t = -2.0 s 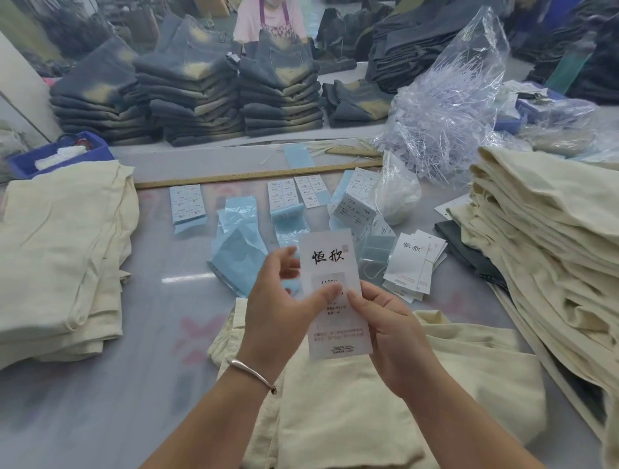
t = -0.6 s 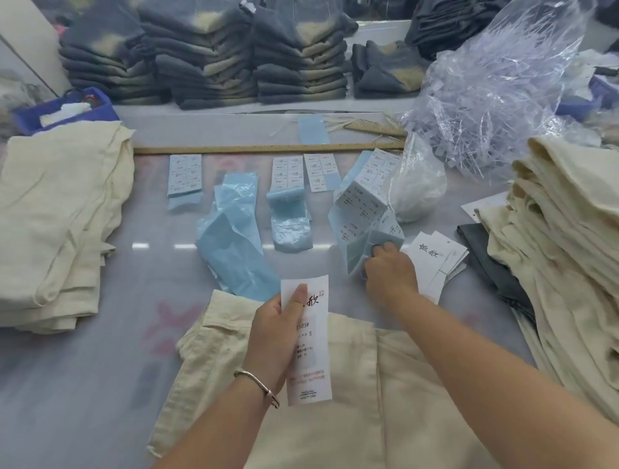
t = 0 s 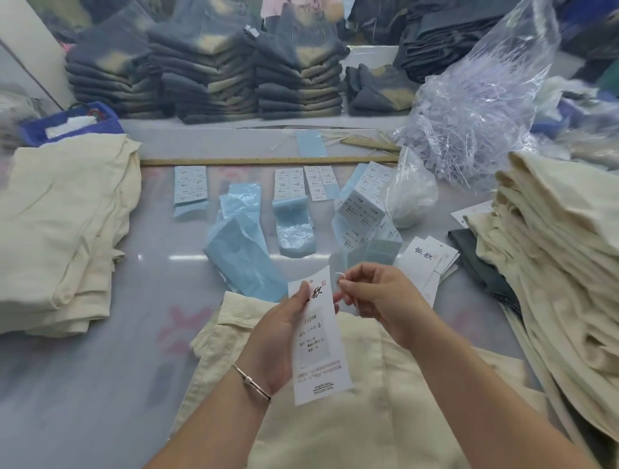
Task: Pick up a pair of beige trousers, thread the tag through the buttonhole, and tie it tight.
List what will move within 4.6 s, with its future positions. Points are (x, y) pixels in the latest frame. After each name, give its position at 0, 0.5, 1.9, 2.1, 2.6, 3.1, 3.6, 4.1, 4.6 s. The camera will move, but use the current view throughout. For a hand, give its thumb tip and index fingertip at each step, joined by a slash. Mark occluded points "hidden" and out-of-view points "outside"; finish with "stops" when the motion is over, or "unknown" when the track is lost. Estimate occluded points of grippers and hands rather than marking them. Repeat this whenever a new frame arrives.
white printed hang tag: (319, 337) (276, 339) (269, 387) (281, 394) (297, 384) (288, 358) (297, 392) hidden hidden
thin white tag string: (340, 278) (324, 350) (292, 317) (291, 320) (295, 324) (294, 323) (318, 342) (286, 326) (244, 320)
left hand: (313, 282)/(336, 291) (271, 282)/(295, 296) (282, 319)/(282, 349) (255, 312)/(258, 347) (285, 310)/(295, 335) (287, 324)/(290, 332) (287, 315)/(280, 331) (278, 316)/(277, 329) (212, 351)/(212, 352)
right hand: (338, 284)/(342, 286) (323, 355)/(324, 355) (298, 315)/(292, 324) (296, 319)/(300, 333) (302, 325)/(297, 334) (301, 332)/(299, 333) (342, 319)/(339, 316) (279, 332)/(286, 338) (257, 316)/(262, 325)

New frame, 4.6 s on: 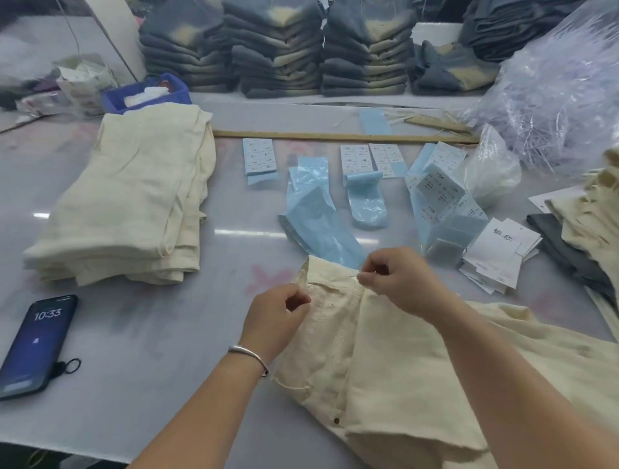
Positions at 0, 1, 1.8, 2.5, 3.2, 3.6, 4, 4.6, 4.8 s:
white printed hang tag: hidden (396, 275) (399, 269) (383, 290) (370, 273) (347, 274) (350, 271) (354, 281) (354, 285)
beige trousers: (426, 377) (418, 372) (411, 362) (411, 357) stops
thin white tag string: (346, 278) (322, 275) (324, 285) (328, 280) (342, 262) (339, 262) (347, 266) stops
left hand: (307, 306)/(312, 305) (311, 277)/(315, 280) (323, 295)/(323, 284) (304, 273)/(308, 275) (328, 270)/(331, 267) (325, 267)/(326, 262) (341, 265)/(344, 265) stops
right hand: (358, 275)/(366, 283) (328, 271)/(329, 275) (333, 292)/(331, 296) (367, 276)/(363, 273) (351, 250)/(356, 247) (348, 266)/(346, 257) (352, 270)/(348, 259) (352, 266)/(359, 256) (351, 267)/(358, 257)

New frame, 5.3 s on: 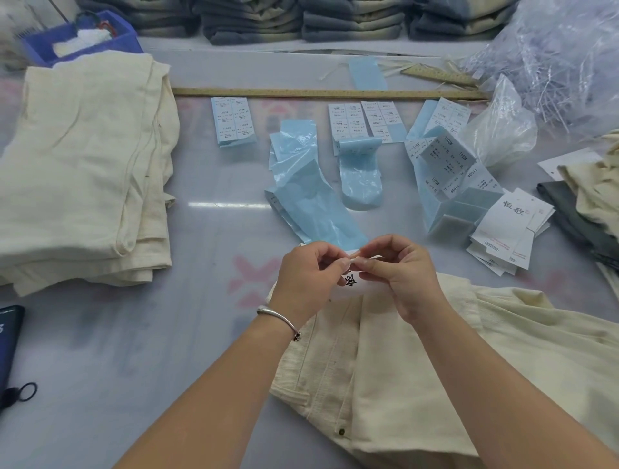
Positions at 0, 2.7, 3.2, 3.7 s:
white printed hang tag: (358, 283) hidden outside outside
beige trousers: (430, 372) hidden outside outside

